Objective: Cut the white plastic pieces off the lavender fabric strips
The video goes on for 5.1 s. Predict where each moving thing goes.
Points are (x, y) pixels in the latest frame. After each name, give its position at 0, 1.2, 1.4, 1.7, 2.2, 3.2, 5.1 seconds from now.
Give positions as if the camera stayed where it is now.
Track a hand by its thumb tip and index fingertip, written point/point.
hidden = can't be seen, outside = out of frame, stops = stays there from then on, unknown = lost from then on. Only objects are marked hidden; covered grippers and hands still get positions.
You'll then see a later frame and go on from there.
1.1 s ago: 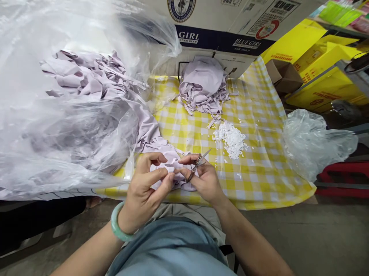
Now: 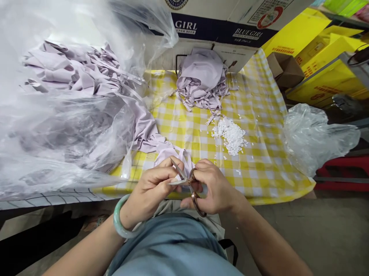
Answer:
metal scissors: (190, 185) (236, 29) (203, 107) (193, 143) (196, 155) stops
lavender fabric piece with straps: (178, 165) (202, 56) (199, 65) (199, 65) (199, 65) (205, 65) hidden
left hand: (179, 180)/(180, 195) (198, 70)/(197, 50) (197, 116)/(195, 103) (193, 149)/(199, 141) (183, 163)/(183, 148) (182, 73)/(175, 72) unknown
right hand: (179, 204)/(199, 192) (226, 41)/(236, 44) (198, 106)/(199, 114) (186, 157)/(184, 152) (199, 163)/(202, 156) (221, 58)/(223, 57) unknown

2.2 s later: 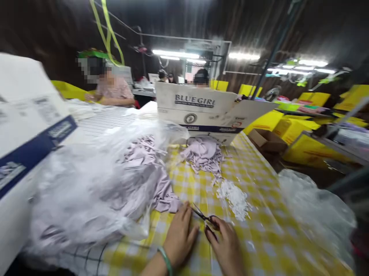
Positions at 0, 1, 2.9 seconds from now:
stack of lavender fabric pieces: (202, 156) (205, 153) outside
left hand: (193, 226)/(192, 207) (190, 148)/(186, 147) unknown
right hand: (208, 225)/(210, 218) (214, 141)/(215, 139) outside

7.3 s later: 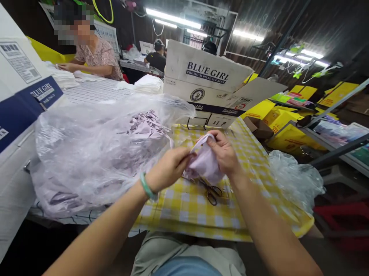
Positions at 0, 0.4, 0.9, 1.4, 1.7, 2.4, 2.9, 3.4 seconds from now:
lavender fabric piece with straps: (204, 161) (185, 184) (185, 184) hidden hidden hidden hidden hidden
bunch of lavender fabric pieces: (145, 126) (144, 124) (153, 105) (180, 165) (181, 159) (174, 161) stops
thin lavender fabric strip: hidden hidden hidden hidden hidden (203, 184) (226, 181) (167, 200)
left hand: (189, 153)/(193, 155) (170, 166)/(172, 158) (163, 165)/(161, 156) (158, 160)/(158, 163) (194, 189)/(201, 185) (185, 181)/(190, 179) (205, 183)/(206, 188) (169, 192)/(179, 189)
right hand: (204, 141)/(202, 140) (138, 127)/(138, 121) (158, 87)/(154, 78) (196, 164)/(201, 167) (206, 179)/(207, 166) (220, 183)/(214, 182) (222, 165)/(221, 167) (184, 212)/(175, 198)

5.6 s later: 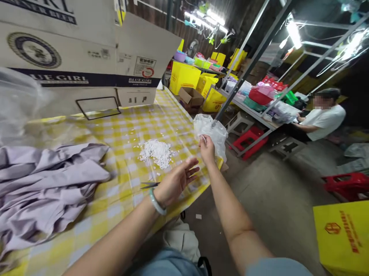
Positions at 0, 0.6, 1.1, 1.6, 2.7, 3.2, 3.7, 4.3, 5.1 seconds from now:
metal scissors: (153, 185) (153, 185) (153, 185) (153, 185) (153, 185) (153, 185) (160, 185) (163, 184) (153, 175)
thin lavender fabric strip: (204, 140) (202, 151) stops
lavender fabric piece with straps: hidden (62, 170) (57, 172) (102, 117) (82, 193) outside (83, 206) (69, 220) (78, 214)
left hand: (190, 158)/(199, 159) (128, 190)/(136, 182) (24, 188)/(29, 167) outside (60, 219)/(71, 226) outside (80, 179)/(91, 186) (130, 182)/(133, 194) (131, 178)/(137, 189)
right hand: (199, 136)/(196, 136) (119, 166)/(116, 162) (31, 168)/(46, 164) (112, 56)/(110, 63) (86, 183)/(75, 187) outside (169, 182)/(165, 184) (173, 181)/(170, 182) (140, 183)/(147, 177)

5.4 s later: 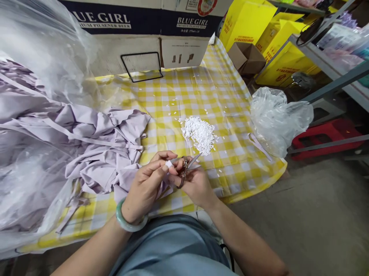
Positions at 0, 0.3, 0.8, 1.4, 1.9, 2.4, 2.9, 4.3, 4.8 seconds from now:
metal scissors: (186, 168) (185, 178) (190, 183) (190, 183) (191, 182) (202, 178) (197, 175) (138, 193) (155, 177)
lavender fabric piece with straps: (131, 186) (127, 186) (133, 184) (135, 181) (137, 180) (146, 179) (151, 191) (116, 187) (127, 177)
left hand: (169, 163)/(174, 176) (170, 161)/(175, 174) (175, 167)/(178, 179) (180, 168)/(183, 183) (181, 169)/(186, 181) (193, 166)/(194, 179) (133, 172)/(144, 178) (102, 214)/(111, 222) (127, 193)/(137, 206)
right hand: (166, 178)/(178, 171) (172, 182)/(180, 175) (178, 196)/(196, 189) (179, 196)/(197, 189) (179, 193)/(198, 190) (193, 183)/(209, 191) (183, 182)/(189, 173) (142, 190)/(136, 183) (141, 183)/(143, 178)

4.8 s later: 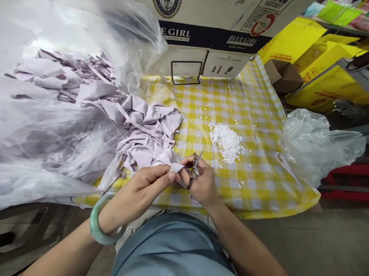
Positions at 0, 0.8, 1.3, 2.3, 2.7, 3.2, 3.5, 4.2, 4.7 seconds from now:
metal scissors: (193, 169) (212, 180) (214, 181) (225, 184) (239, 195) (249, 82) (230, 81) (197, 129) (202, 161)
lavender fabric piece with straps: (172, 163) (205, 171) (206, 169) (217, 171) (213, 186) (229, 64) (217, 75) (211, 84) (211, 84)
lavender fabric piece with straps: hidden hidden hidden hidden hidden hidden hidden (146, 131) (152, 135)
left hand: (177, 174)/(179, 188) (205, 162)/(207, 177) (206, 164)/(210, 181) (224, 168)/(224, 183) (201, 176)/(197, 180) (210, 85)/(223, 72) (209, 125)/(212, 119) (153, 131)/(155, 137) (191, 191)/(194, 190)
right hand: (178, 171)/(180, 167) (199, 184)/(216, 184) (200, 185)/(218, 189) (216, 182)/(228, 194) (218, 197)/(230, 179) (227, 91)/(236, 87) (216, 85)/(223, 82) (180, 134)/(191, 133) (183, 172)/(194, 168)

